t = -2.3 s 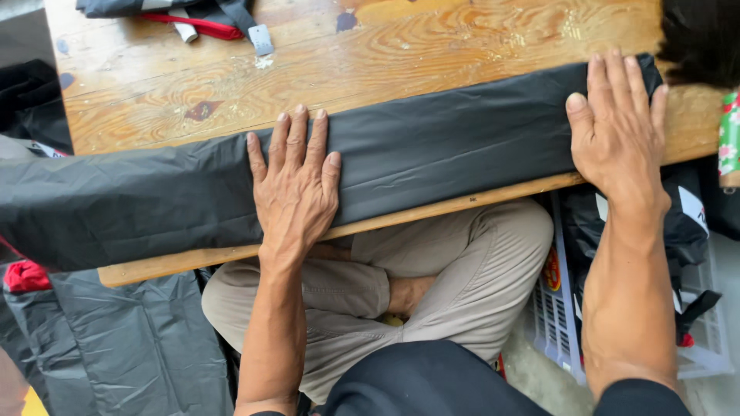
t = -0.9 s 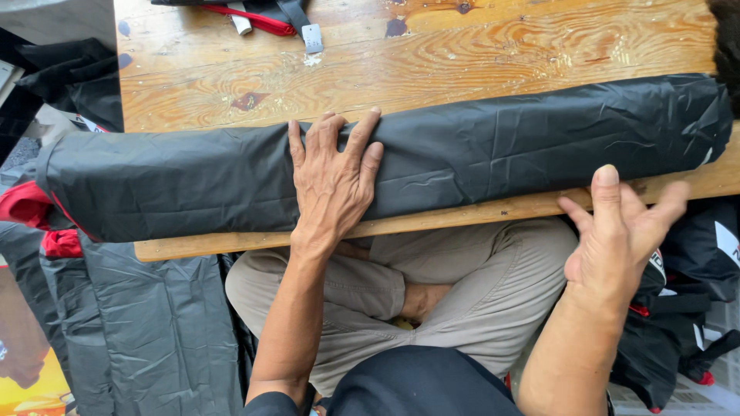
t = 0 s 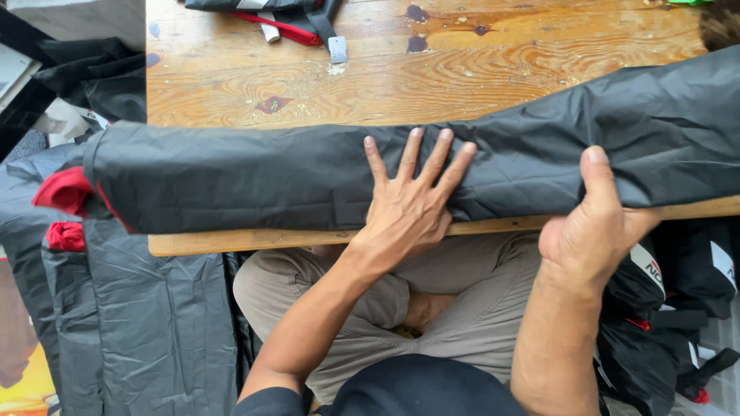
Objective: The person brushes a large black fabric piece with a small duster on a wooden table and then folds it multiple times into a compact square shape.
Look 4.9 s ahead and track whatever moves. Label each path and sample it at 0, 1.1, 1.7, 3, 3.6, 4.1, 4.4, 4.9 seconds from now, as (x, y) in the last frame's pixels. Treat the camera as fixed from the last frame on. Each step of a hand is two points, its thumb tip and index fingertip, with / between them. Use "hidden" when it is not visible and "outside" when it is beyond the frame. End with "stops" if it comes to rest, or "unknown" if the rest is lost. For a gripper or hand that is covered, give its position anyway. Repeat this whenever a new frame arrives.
black fabric piece with red trim: (399, 173) (329, 154) (346, 144) (474, 112) (522, 151) (505, 173) (490, 178) (476, 187)
left hand: (444, 215)/(470, 152) (362, 161)/(306, 109) (263, 194)/(247, 177) (452, 175)/(414, 32) (536, 86)/(492, 116) (529, 104)/(487, 121) (505, 92)/(478, 112) (512, 102)/(472, 115)
right hand: (593, 155)/(651, 137) (440, 200)/(398, 152) (333, 169)/(337, 121) (487, 146)/(484, 117) (585, 153)/(579, 133) (544, 112)/(609, 54) (540, 99)/(552, 90) (526, 123)/(543, 100)

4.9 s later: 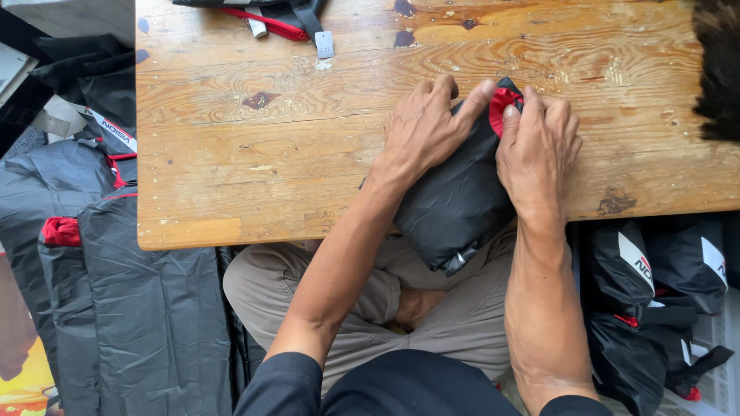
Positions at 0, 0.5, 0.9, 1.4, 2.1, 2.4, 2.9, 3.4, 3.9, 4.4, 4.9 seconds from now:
black fabric piece with red trim: (460, 183) (467, 189) (468, 184) (471, 165) (472, 166) (472, 163) (466, 162) (421, 163) (417, 186) (417, 172) (426, 138)
left hand: (491, 96)/(456, 111) (503, 181)/(450, 123) (493, 157)/(451, 115) (488, 229)/(466, 135) (495, 211)/(466, 137) (485, 200)/(467, 138) (461, 196)/(468, 133) (388, 263)/(417, 179) (388, 223)/(412, 200) (389, 242)/(406, 192) (400, 143)/(392, 158)
right hand: (510, 118)/(528, 95) (514, 121)/(520, 102) (521, 112)/(529, 103) (546, 141)/(567, 110) (517, 122)/(557, 94) (517, 116)/(559, 133) (498, 157)/(576, 113) (461, 222)/(481, 196) (467, 290)/(484, 188) (464, 206)/(441, 190) (464, 139)/(476, 125)

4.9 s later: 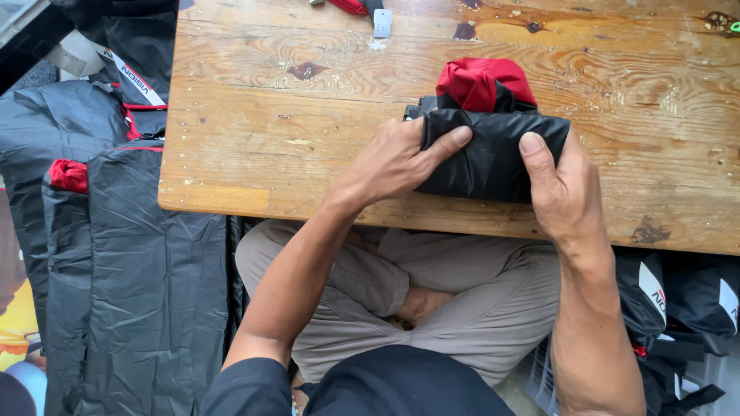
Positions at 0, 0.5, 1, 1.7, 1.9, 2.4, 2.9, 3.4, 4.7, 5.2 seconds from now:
black fabric piece with red trim: (488, 139) (478, 157) (488, 172) (485, 169) (484, 165) (490, 151) (496, 105) (502, 113) (472, 109) (490, 181)
black pouch with red zipper: (368, 5) (368, 5) (368, 5) (368, 5) (368, 5) (368, 5) (368, 5) (368, 5) outside (416, 29)
left hand: (467, 140)/(447, 153) (478, 114)/(443, 124) (491, 114)/(479, 112) (490, 105)/(474, 108) (488, 102)/(472, 104) (493, 80)/(476, 88) (487, 34)/(472, 43) (501, 43)/(483, 47) outside (377, 92)/(379, 81)
right hand: (530, 146)/(537, 133) (493, 109)/(505, 133) (496, 112)/(502, 102) (512, 96)/(515, 115) (510, 95)/(510, 116) (509, 75)/(510, 101) (496, 50)/(471, 61) (500, 113)/(499, 93) (487, 103)/(470, 78) (517, 182)/(511, 137)

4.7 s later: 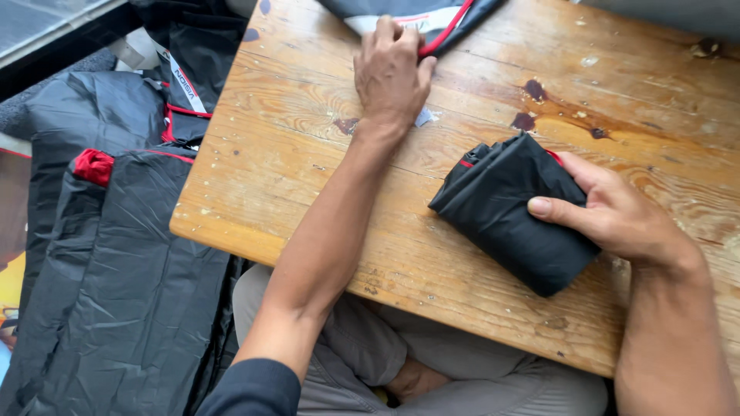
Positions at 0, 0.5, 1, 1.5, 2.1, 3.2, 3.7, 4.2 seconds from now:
black fabric piece with red trim: (518, 210) (524, 298) (484, 381) (510, 376) (541, 384) (545, 337) (547, 340) (559, 334)
black pouch with red zipper: (410, 14) (484, 145) (490, 255) (499, 266) (548, 261) (599, 262) (587, 262) (584, 258)
left hand: (436, 69)/(425, 37) (424, 192)/(430, 185) (423, 311)/(453, 302) (442, 346)/(479, 341) (456, 324)/(462, 324) (495, 313)/(507, 312) (492, 305)/(498, 300) (507, 336)/(507, 330)
right hand: (537, 212)/(521, 177) (557, 313)/(556, 253) (527, 413)/(516, 343) (539, 408)/(559, 338) (523, 406)/(577, 376) (530, 365)/(572, 332) (565, 369)/(538, 308) (545, 359)/(600, 336)

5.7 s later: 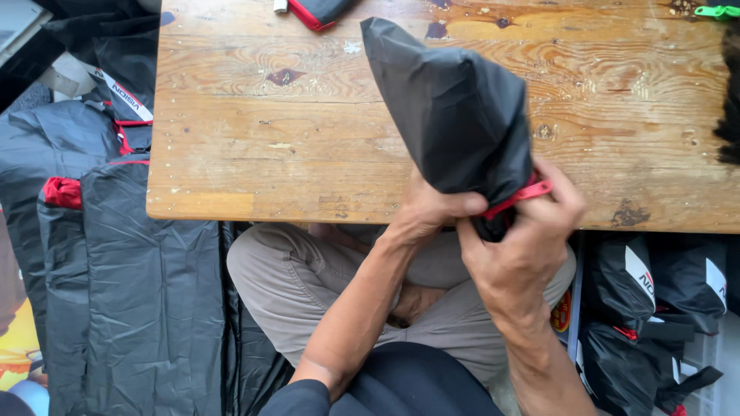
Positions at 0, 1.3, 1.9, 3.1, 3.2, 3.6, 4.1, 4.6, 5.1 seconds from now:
black pouch with red zipper: (457, 121) (424, 128) (425, 128) (386, 162) (386, 162) (410, 161) (434, 166) (444, 169) (445, 170)
left hand: (482, 204)/(465, 149) (432, 354)/(480, 322) (493, 158)/(501, 121) (489, 195)/(492, 143) (500, 201)/(487, 145) (513, 203)/(488, 152) (486, 197)/(475, 173) (478, 218)/(474, 234) (475, 223)/(455, 241)
right hand: (474, 203)/(530, 200) (463, 204)/(455, 197) (480, 164)/(492, 172) (507, 140)/(525, 153) (514, 153)/(541, 151) (411, 248)/(443, 240) (449, 237)/(456, 241) (479, 249)/(483, 248) (490, 242)/(492, 242)

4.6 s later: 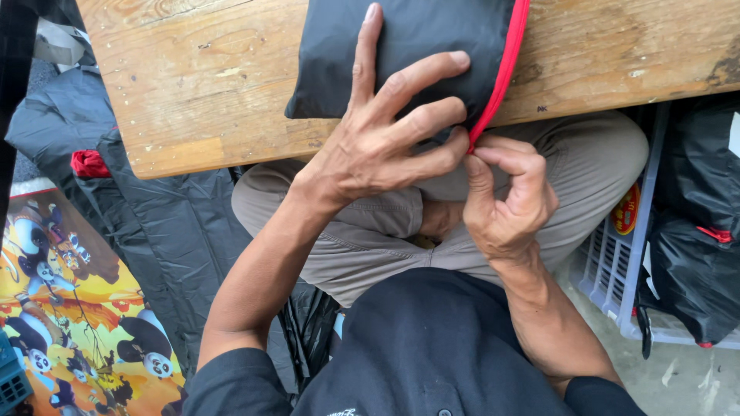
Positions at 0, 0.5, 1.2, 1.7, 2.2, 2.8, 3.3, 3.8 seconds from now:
black pouch with red zipper: (407, 58) (408, 59) (409, 56) (412, 51) (407, 43) (403, 37) (405, 34) (397, 34)
left hand: (456, 125)/(457, 147) (453, 132)/(436, 160) (469, 133)/(452, 144) (456, 127)/(439, 161) (443, 127)/(425, 158) (466, 120)/(466, 94) (449, 120)/(431, 144) (443, 144)/(430, 167)
right hand: (476, 164)/(484, 160) (488, 153)/(496, 150) (488, 156)/(479, 151) (496, 136)/(499, 144) (499, 94)/(508, 107) (474, 121)/(476, 123) (486, 104)/(491, 111) (527, 0)/(542, 7)

